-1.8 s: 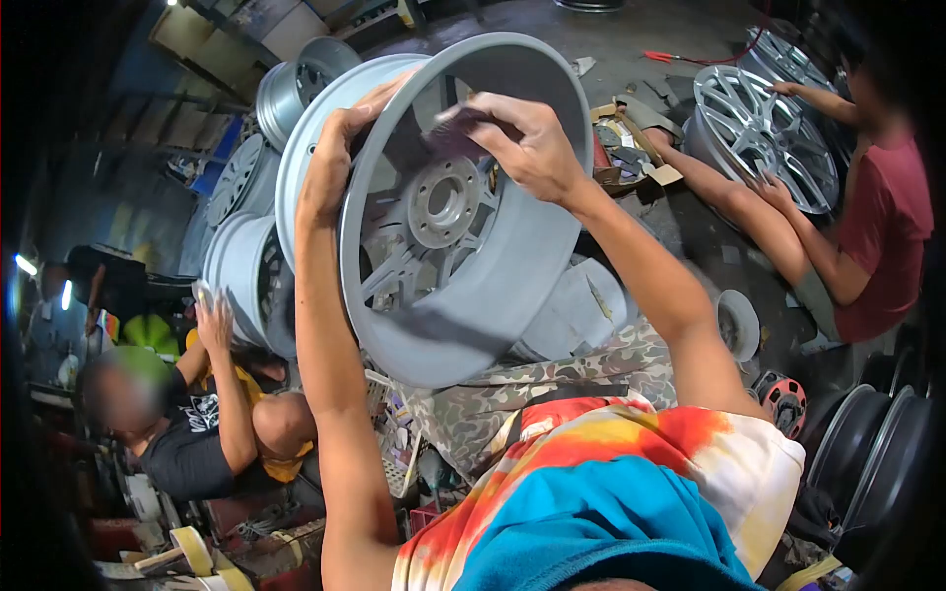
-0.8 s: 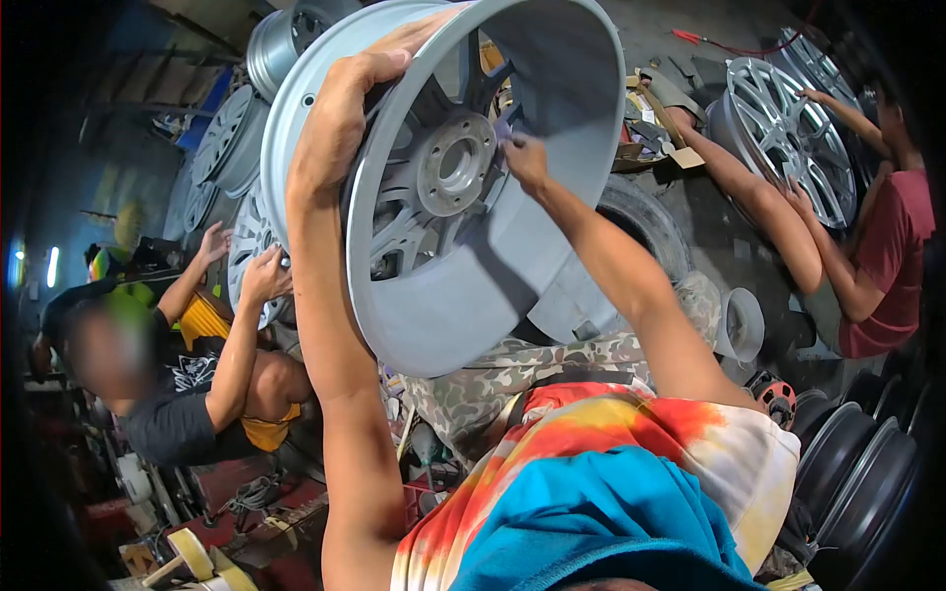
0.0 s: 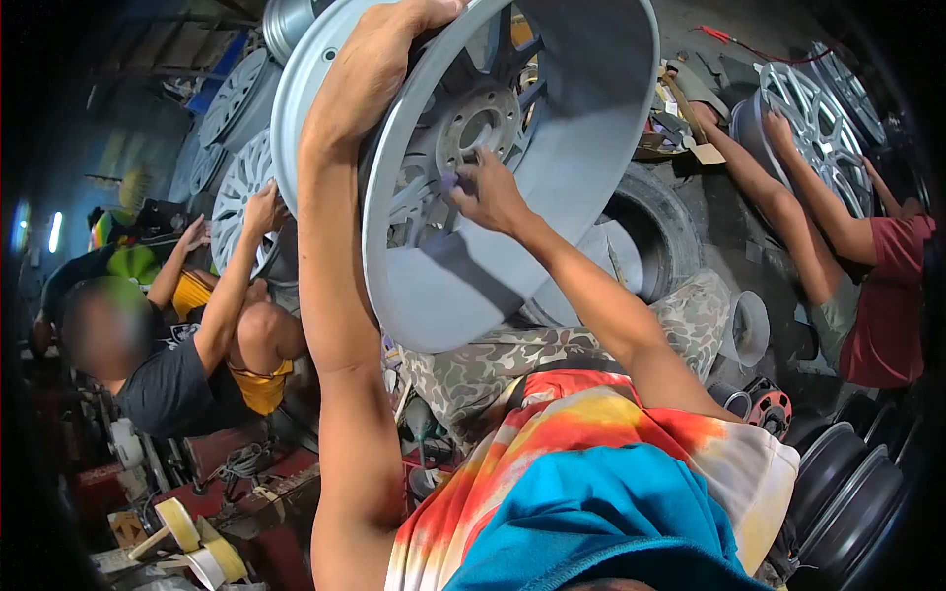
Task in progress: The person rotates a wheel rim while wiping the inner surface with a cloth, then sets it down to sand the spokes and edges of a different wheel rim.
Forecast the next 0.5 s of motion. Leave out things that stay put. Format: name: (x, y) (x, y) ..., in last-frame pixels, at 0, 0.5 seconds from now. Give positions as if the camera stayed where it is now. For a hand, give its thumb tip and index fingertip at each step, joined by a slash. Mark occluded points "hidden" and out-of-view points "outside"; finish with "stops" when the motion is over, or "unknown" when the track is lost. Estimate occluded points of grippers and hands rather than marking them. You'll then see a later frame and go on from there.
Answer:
purple sandpaper piece: (449, 185) (486, 198)
right hand: (455, 185)/(456, 172) (483, 190)/(485, 180)

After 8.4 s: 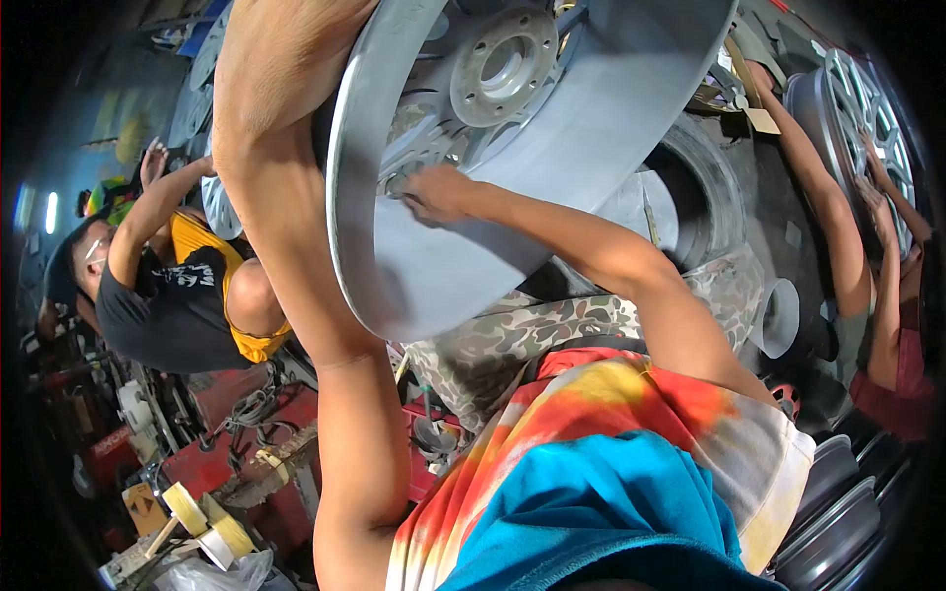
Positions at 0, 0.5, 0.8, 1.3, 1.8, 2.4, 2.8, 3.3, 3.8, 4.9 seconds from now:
light grey alloy wheel rim: hidden hidden hidden (518, 23) (413, 31) (344, 94) (370, 67) (358, 129) (421, 166) (562, 121)
purple sandpaper piece: (406, 199) (381, 199) hidden hidden hidden hidden hidden (631, 55) outside hidden
right hand: (407, 196)/(406, 194) (395, 193)/(394, 190) (313, 81)/(298, 88) outside outside (627, 41)/(626, 37) (436, 225)/(424, 209) (635, 76)/(615, 48) unknown

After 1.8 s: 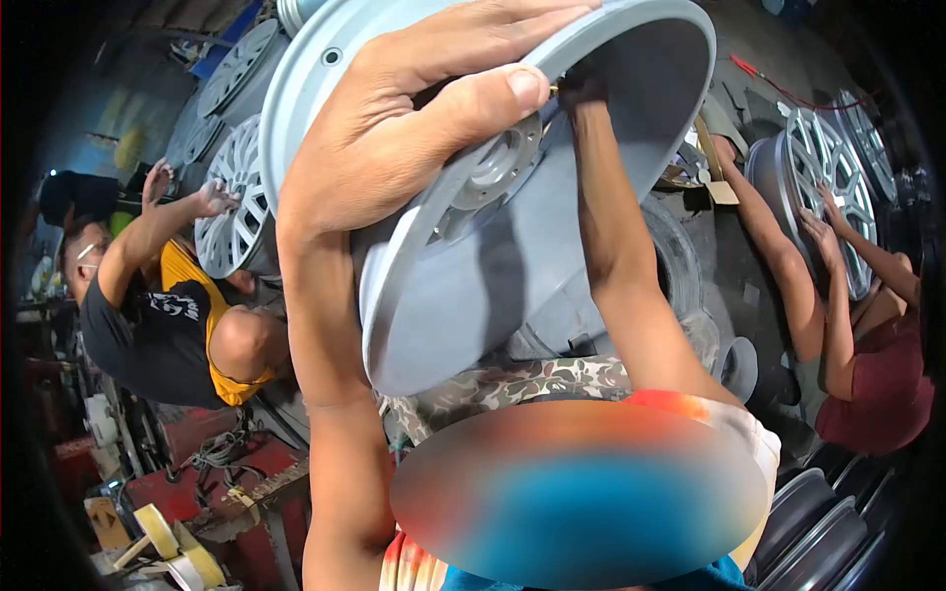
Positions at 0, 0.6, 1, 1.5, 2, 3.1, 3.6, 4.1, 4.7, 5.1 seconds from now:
light grey alloy wheel rim: (480, 165) (418, 192) (442, 179) (421, 218) (458, 250) (550, 217) (563, 207) (552, 227) (590, 301) (613, 352)
purple sandpaper piece: hidden hidden hidden (605, 140) (671, 93) hidden hidden (538, 412) (599, 425) (680, 421)
left hand: (530, 109)/(565, 29) (501, 62)/(573, 7) (528, 53)/(576, 14) (535, 69)/(567, 12) (609, 108)/(637, 57) (440, 19)/(445, 40) (432, 51)/(422, 57) (439, 51)/(433, 39) (587, 101)/(546, 92) (676, 170)/(607, 115)
right hand: (579, 39)/(583, 40) (602, 124)/(602, 121) (423, 291)/(413, 275) (607, 160)/(591, 133) (720, 101)/(683, 63) (598, 338)/(599, 339) (554, 378)/(556, 380) (545, 398)/(546, 401) (626, 422)/(618, 411) (712, 402)/(688, 398)

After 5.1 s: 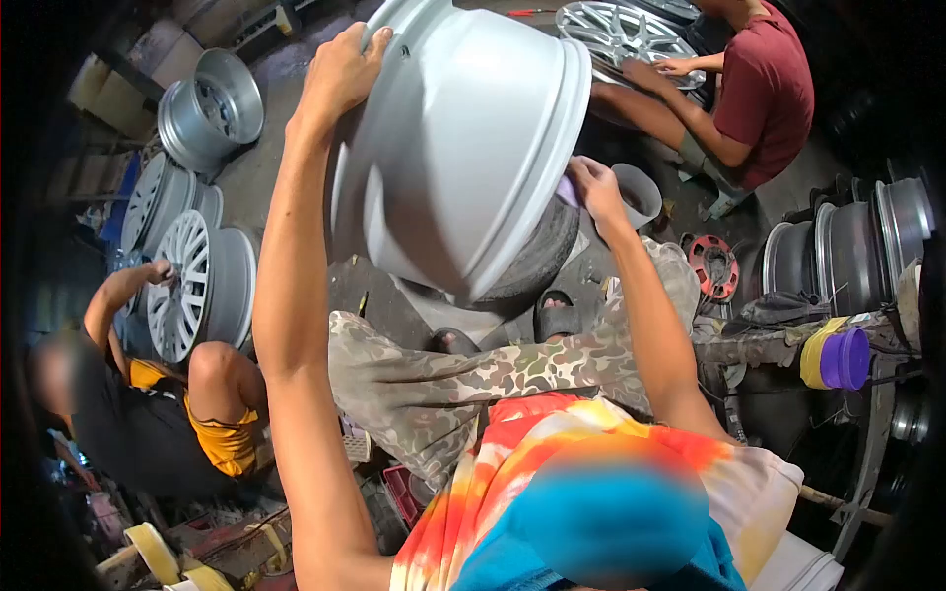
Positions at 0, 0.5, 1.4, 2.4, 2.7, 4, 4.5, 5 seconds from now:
light grey alloy wheel rim: (451, 148) (384, 125) (380, 120) (373, 126) (366, 132) (492, 168) (491, 192) (480, 212)
purple sandpaper piece: (568, 191) (571, 181) (573, 171) (570, 94) hidden (665, 171) (659, 212) (621, 269)
small pointed scraper blade: hidden (497, 204) (577, 147) hidden hidden hidden hidden hidden
left hand: (384, 27)/(360, 38) (303, 62)/(289, 69) (278, 60)/(260, 69) (283, 59)/(261, 68) (294, 29)/(266, 44) (513, 31)/(470, 42) (302, 152)/(335, 171) (307, 200)/(346, 215)
right hand: (572, 156)/(556, 170) (509, 217)/(516, 216) (576, 148)/(575, 153) (562, 74)/(557, 81) outside (657, 143)/(656, 146) (650, 160)/(635, 178) (654, 211)/(637, 228)

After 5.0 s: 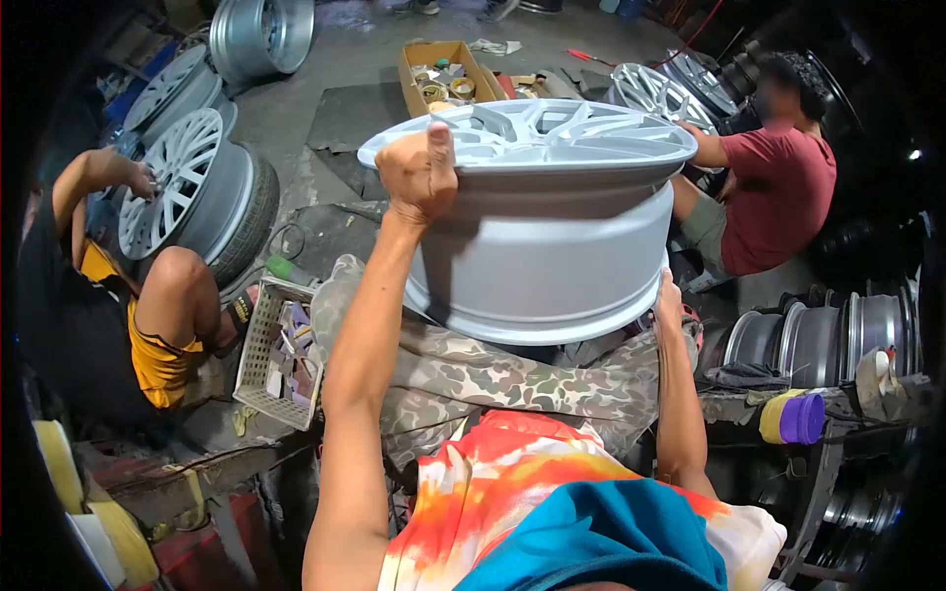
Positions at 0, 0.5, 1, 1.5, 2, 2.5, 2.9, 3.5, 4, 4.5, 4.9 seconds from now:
light grey alloy wheel rim: (532, 214) (515, 197) (506, 210) (506, 225) (499, 232) (502, 233) (502, 233) (495, 237) (490, 238) (492, 244) (486, 234)
purple sandpaper piece: (627, 305) (579, 344) (590, 346) (600, 348) (609, 350) (625, 309) (639, 268) (584, 279) (548, 285) (559, 285) (553, 263)
left hand: (439, 120)/(442, 158) (369, 89)/(390, 121) (325, 160)/(361, 138) (335, 210)/(352, 207) (339, 223)/(362, 223) (381, 183)/(377, 181) (485, 282)/(470, 256) (469, 294)/(469, 293) (495, 333)/(490, 331) (457, 385)/(452, 363) (510, 365)/(505, 363)
right hand: (665, 265)/(645, 276) (607, 304)/(586, 304) (585, 330)/(560, 351) (668, 277)/(636, 274) (618, 301)/(612, 335) (639, 279)/(644, 297) (635, 247)/(640, 244) (574, 274)/(580, 266) (548, 282)/(544, 275) (556, 285)/(558, 284) (541, 259)/(546, 253)

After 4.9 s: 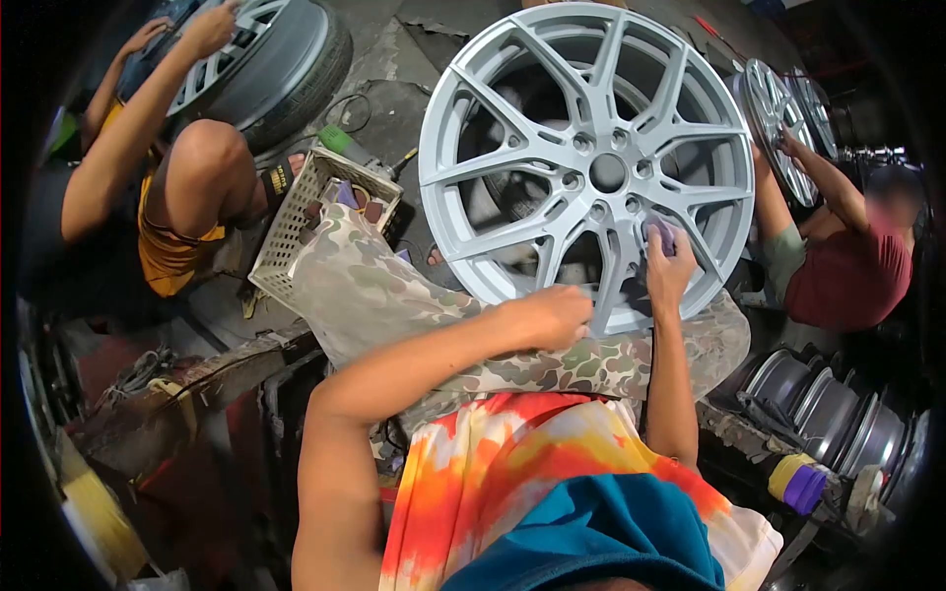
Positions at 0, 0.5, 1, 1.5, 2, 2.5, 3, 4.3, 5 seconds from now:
purple sandpaper piece: (658, 235) (650, 223) (649, 223) (652, 225) (683, 243) (706, 154) (698, 153) hidden hidden
left hand: (582, 331)/(576, 326) (518, 77)/(517, 52) (502, 63)/(511, 23) (483, 82)/(460, 65) (686, 259)/(674, 256) (704, 155)/(704, 145) (691, 157)/(689, 146) (590, 76)/(582, 59) (521, 68)/(512, 49)
right hand: (648, 225)/(653, 221) (646, 211)/(655, 219) (644, 212)/(652, 223) (645, 212)/(653, 222) (677, 250)/(693, 234) (739, 200)/(741, 203) (689, 191)/(688, 192) (617, 89)/(617, 72) (524, 42)/(527, 30)

